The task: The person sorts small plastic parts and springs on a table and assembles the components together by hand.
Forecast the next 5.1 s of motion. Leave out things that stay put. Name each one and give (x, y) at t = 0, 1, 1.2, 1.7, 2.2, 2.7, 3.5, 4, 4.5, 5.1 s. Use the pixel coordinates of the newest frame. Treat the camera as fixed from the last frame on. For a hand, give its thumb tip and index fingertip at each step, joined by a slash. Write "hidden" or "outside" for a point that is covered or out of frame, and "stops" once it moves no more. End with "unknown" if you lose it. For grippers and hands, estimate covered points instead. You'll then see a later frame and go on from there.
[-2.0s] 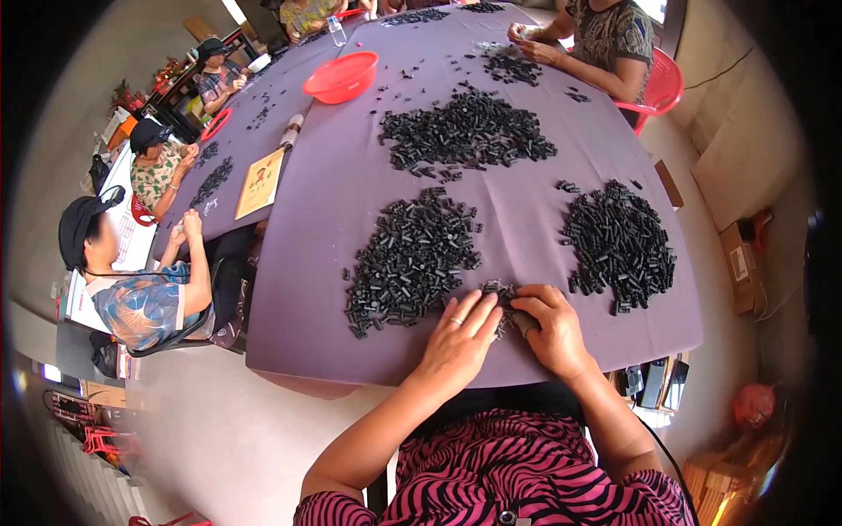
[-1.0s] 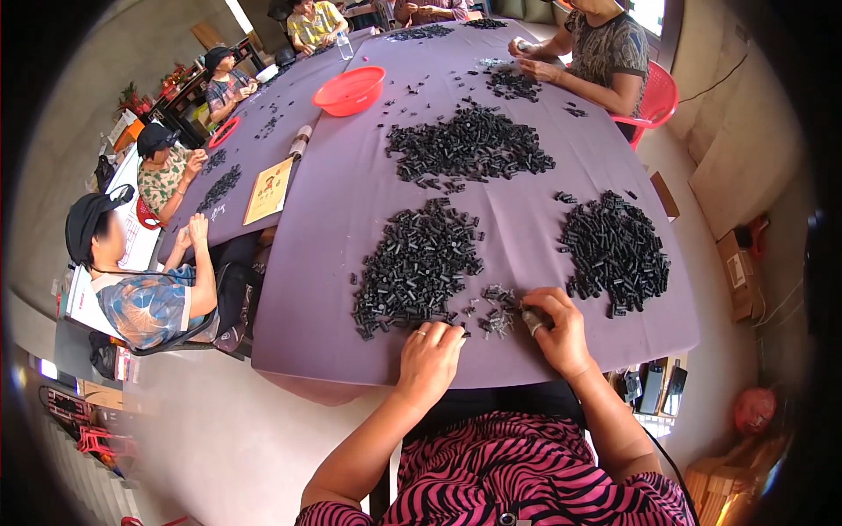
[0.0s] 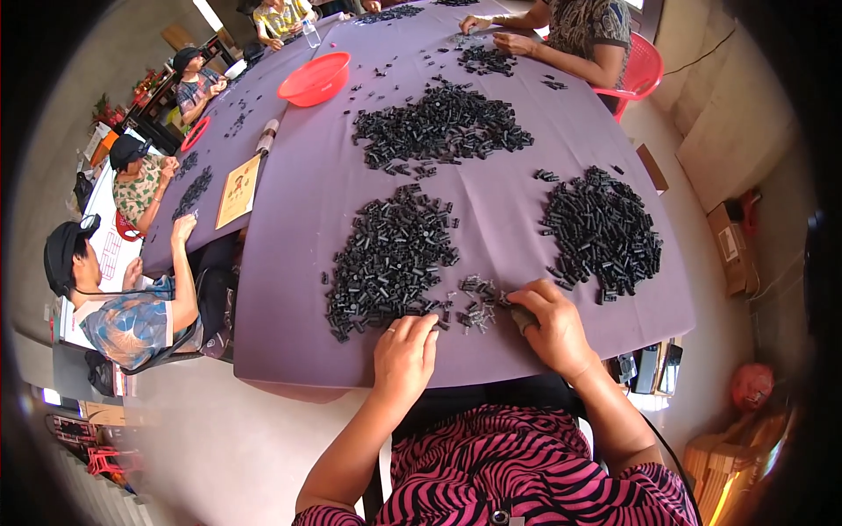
small black plastic tube: hidden hidden hidden hidden hidden hidden hidden (466, 324) (462, 349) (447, 348)
left hand: (437, 332)/(436, 319) (438, 335)/(435, 329) (438, 335)/(437, 329) (448, 316)/(447, 305) (489, 285)/(490, 271) (443, 266)/(444, 257) (453, 260)/(452, 253) (460, 325)/(463, 317) (451, 350)/(459, 345) (443, 355)/(448, 346)
right hand: (524, 322)/(512, 301) (493, 298)/(486, 287) (507, 316)/(498, 300) (531, 335)/(520, 316) (546, 308)/(543, 296) (541, 314)/(538, 300) (538, 314)/(536, 302) (538, 314)/(535, 303) (522, 340)/(511, 324) (495, 346)/(485, 327)

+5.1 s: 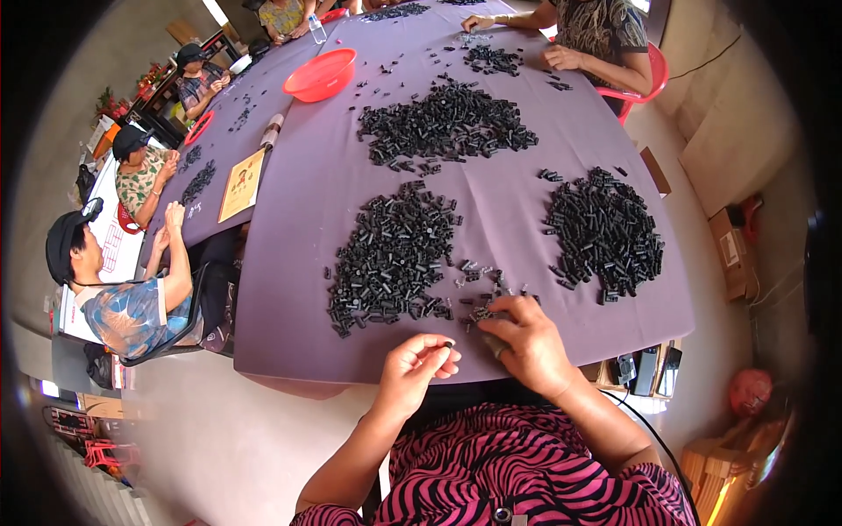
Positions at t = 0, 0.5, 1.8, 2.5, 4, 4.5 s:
small black plastic tube: (449, 345) (451, 350) (471, 366) (464, 359) (461, 360) (469, 368)
left hand: (444, 351)/(450, 343) (445, 356)/(450, 346) (463, 372)/(472, 357) (453, 359)/(461, 353) (457, 370)/(458, 359) (463, 374)/(465, 364)
right hand: (497, 343)/(487, 324) (485, 328)/(469, 308) (502, 367)/(490, 355) (497, 371)/(484, 359) (526, 319)/(524, 306) (529, 330)/(523, 317)

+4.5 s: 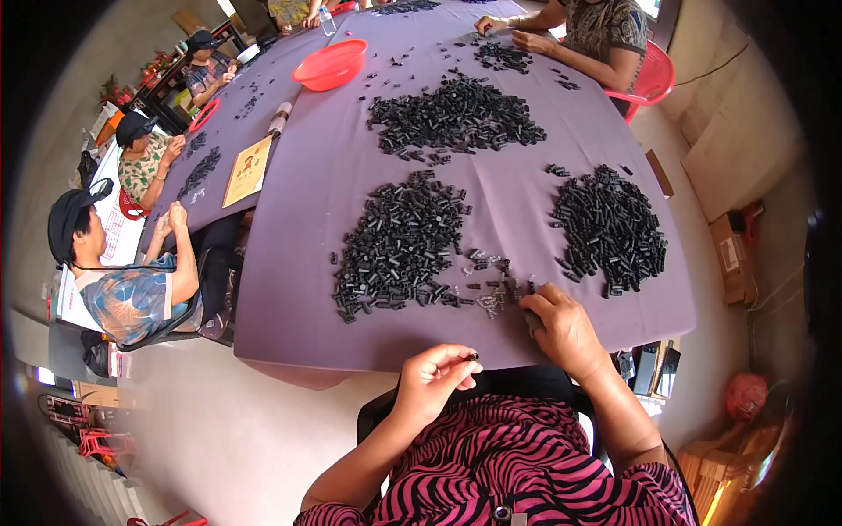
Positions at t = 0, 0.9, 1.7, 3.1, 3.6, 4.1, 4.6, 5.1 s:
small heap of springs and plastic bits: (489, 283) (489, 283) (489, 283) (489, 283) (489, 283) (499, 295) (469, 301) (465, 303)
small black plastic tube: (474, 358) (487, 371) (487, 363) hidden hidden hidden hidden hidden
left hand: (467, 363)/(470, 353) (479, 374)/(486, 372) (479, 367)/(481, 358) (466, 316)/(459, 297) (448, 287)/(449, 273) (490, 289)/(494, 271) (440, 299)/(441, 281) (426, 313)/(422, 303)
right hand: (534, 321)/(528, 308) (505, 374)/(491, 366) (494, 386)/(479, 335) (565, 305)/(571, 278) (530, 301)/(528, 281) (514, 298)/(506, 276) (522, 296)/(518, 276) (494, 327)/(482, 305)

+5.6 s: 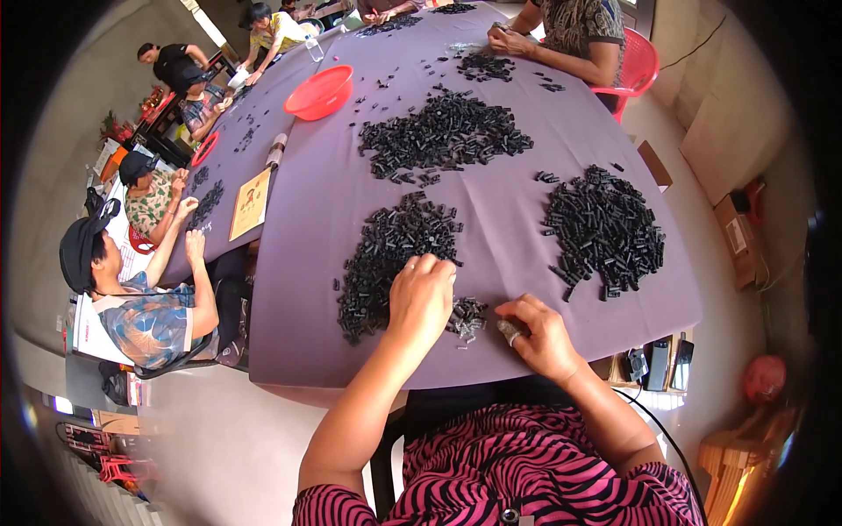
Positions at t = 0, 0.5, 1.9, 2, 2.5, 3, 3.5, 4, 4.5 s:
small black plastic tube: hidden hidden (438, 352) (438, 352) (442, 357) (468, 378) (471, 373) (476, 373) (481, 374)
left hand: (449, 278)/(449, 272) (434, 293)/(427, 291) (440, 360)/(437, 351) (440, 360)/(437, 350) (442, 365)/(441, 354) (468, 382)/(465, 371) (476, 374)/(473, 366) (478, 377)/(474, 366) (483, 378)/(482, 366)
right hand: (510, 327)/(501, 312) (511, 335)/(501, 315) (490, 366)/(475, 345) (489, 365)/(475, 342) (468, 356)/(466, 346) (485, 379)/(476, 373) (488, 374)/(482, 370) (491, 373)/(484, 365) (501, 374)/(490, 366)

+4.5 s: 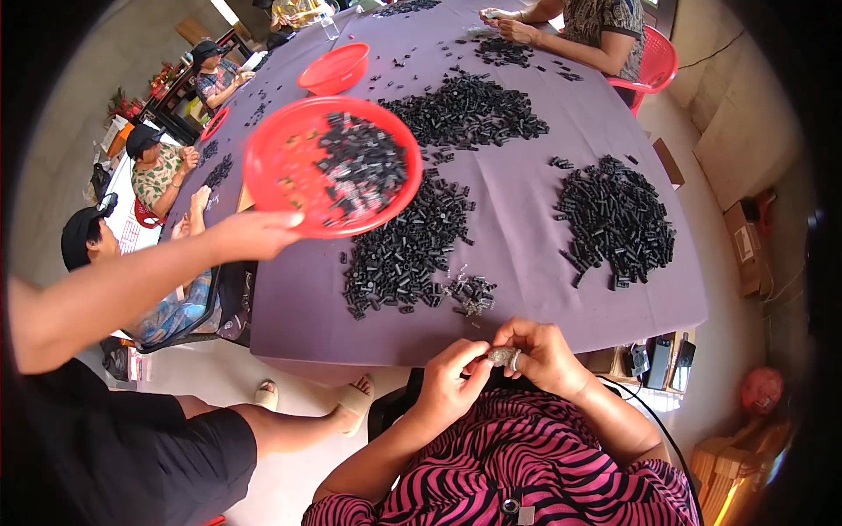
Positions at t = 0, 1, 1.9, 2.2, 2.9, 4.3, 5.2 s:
small black plastic tube: (485, 356) (470, 333) (471, 331) (476, 341) (477, 356) (434, 351) (482, 369)
left hand: (488, 360)/(488, 348) (470, 335)/(472, 330) (467, 338)/(469, 329) (471, 349)/(473, 335) (473, 364)/(473, 347) (433, 356)/(437, 349) (476, 377)/(481, 366)
right hand: (505, 357)/(495, 348) (490, 332)/(480, 316) (513, 335)/(494, 307) (498, 355)/(479, 332) (498, 366)/(483, 352) (471, 316)/(468, 308) (499, 367)/(485, 357)

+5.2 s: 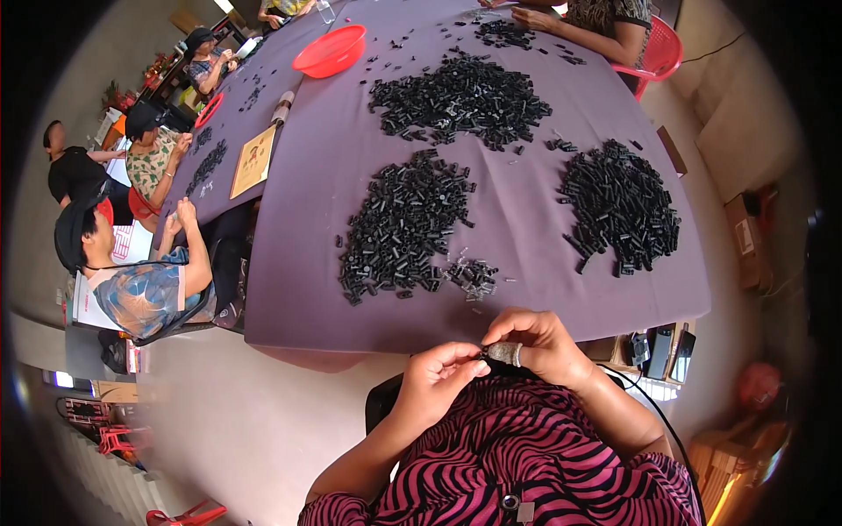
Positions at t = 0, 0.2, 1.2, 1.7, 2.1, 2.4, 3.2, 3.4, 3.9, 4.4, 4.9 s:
small black plastic tube: (483, 356) (484, 356) (471, 337) (482, 359) (494, 365) (495, 367) hidden hidden hidden hidden hidden
left hand: (476, 365)/(482, 353) (480, 363)/(484, 353) (462, 345)/(468, 333) (466, 353)/(488, 356) (481, 368)/(498, 367) (483, 371)/(499, 370) (479, 366)/(498, 359) (480, 363)/(496, 355) (480, 287)/(482, 274) (451, 267)/(452, 254) (468, 259)/(464, 241)
right hand: (501, 355)/(486, 345) (507, 356)/(489, 346) (486, 364)/(463, 302) (483, 376)/(473, 337) (480, 384)/(474, 347) (481, 385)/(472, 348) (484, 388)/(472, 349) (487, 383)/(480, 343) (570, 271)/(571, 243) (514, 295)/(510, 284) (515, 295)/(512, 284)

